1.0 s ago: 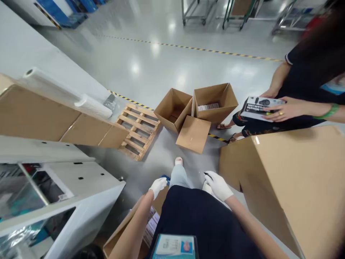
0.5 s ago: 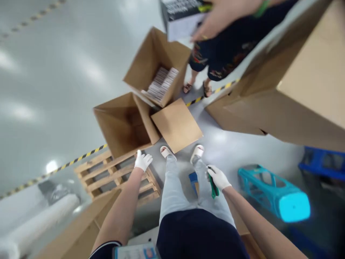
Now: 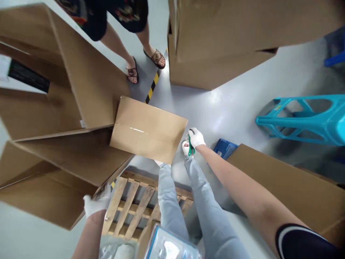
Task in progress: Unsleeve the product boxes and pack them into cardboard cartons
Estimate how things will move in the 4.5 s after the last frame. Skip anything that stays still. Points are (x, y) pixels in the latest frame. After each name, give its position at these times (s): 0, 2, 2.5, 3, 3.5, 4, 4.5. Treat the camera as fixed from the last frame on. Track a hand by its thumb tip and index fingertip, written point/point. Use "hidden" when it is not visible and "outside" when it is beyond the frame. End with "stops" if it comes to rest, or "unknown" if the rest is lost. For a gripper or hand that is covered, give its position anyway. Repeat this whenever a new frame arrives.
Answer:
small taped cardboard carton: (148, 131) (153, 129) (166, 146) (155, 152) (159, 150) (160, 149) (153, 151)
green utility knife: (190, 147) (192, 137) (206, 157) (163, 150) (125, 143) (130, 120) hidden
left hand: (94, 193)/(98, 184) (114, 139)/(109, 137) (134, 152)/(130, 148) (148, 164)/(143, 161) (150, 165)/(147, 163) (149, 165)/(146, 161) (136, 150)/(135, 144)
right hand: (189, 130)/(187, 130) (185, 125)/(184, 127) (196, 145)/(198, 148) (123, 155)/(128, 155) (128, 158)/(132, 157) (138, 133)/(142, 135) unknown

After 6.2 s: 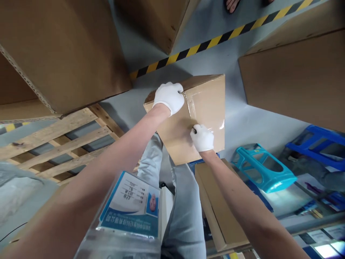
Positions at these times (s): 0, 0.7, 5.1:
small taped cardboard carton: (189, 119) (196, 120) hidden
left hand: (178, 95)/(182, 95) (192, 94)/(181, 94) unknown
right hand: (195, 129)/(194, 131) (200, 153)/(199, 154) unknown

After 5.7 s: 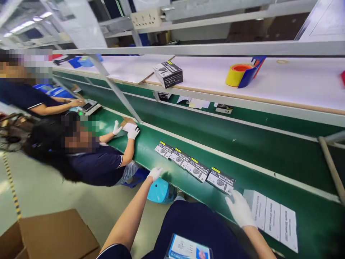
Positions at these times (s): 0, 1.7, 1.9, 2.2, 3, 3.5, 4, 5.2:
black and white product box: (163, 150) (166, 147) (166, 149) (166, 150) (166, 152) (185, 163) hidden (191, 159)
black and white product box: (180, 158) (180, 158) (181, 159) (181, 160) (186, 149) (188, 148) hidden (199, 162)
black and white product box: (198, 170) (198, 170) (198, 170) (200, 175) (205, 162) (204, 162) (214, 168) (207, 170)
black and white product box: (221, 181) (221, 185) (219, 185) (221, 185) (228, 165) (213, 158) (223, 170) (217, 173)
left hand: (164, 164)/(162, 163) (154, 134)/(153, 129) (147, 128)/(146, 123) unknown
right hand: (229, 196)/(230, 189) (219, 191)/(236, 192) (217, 190)/(231, 190) (223, 187)/(234, 188) (228, 169)/(232, 160) (202, 167)/(213, 157) (209, 168)/(227, 169) (211, 177)/(221, 172)

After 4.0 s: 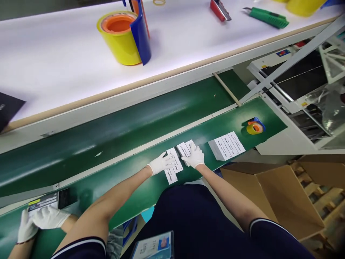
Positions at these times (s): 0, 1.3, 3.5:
black and white product box: hidden (162, 164) (193, 160)
black and white product box: hidden (171, 161) (195, 158)
black and white product box: (183, 150) (181, 158) (198, 156)
black and white product box: (191, 147) (190, 156) (208, 153)
right hand: (182, 157)/(192, 143) (189, 164)/(191, 151) unknown

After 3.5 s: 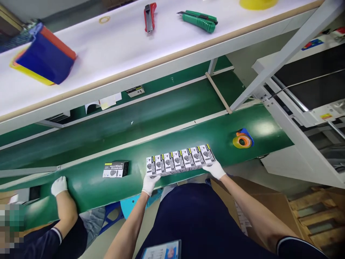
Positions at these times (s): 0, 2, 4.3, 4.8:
black and white product box: (151, 166) (183, 171) hidden (255, 187)
black and white product box: (159, 165) (193, 182) (265, 199) (262, 198)
black and white product box: (168, 163) (198, 187) (263, 205) (261, 204)
black and white product box: (177, 161) (208, 196) (265, 213) (264, 212)
row of three product boxes: (196, 158) (231, 217) (273, 232) (271, 230)
left hand: (161, 175)/(158, 171) (183, 168)/(180, 162) (256, 191)/(254, 182) (251, 190)/(253, 182)

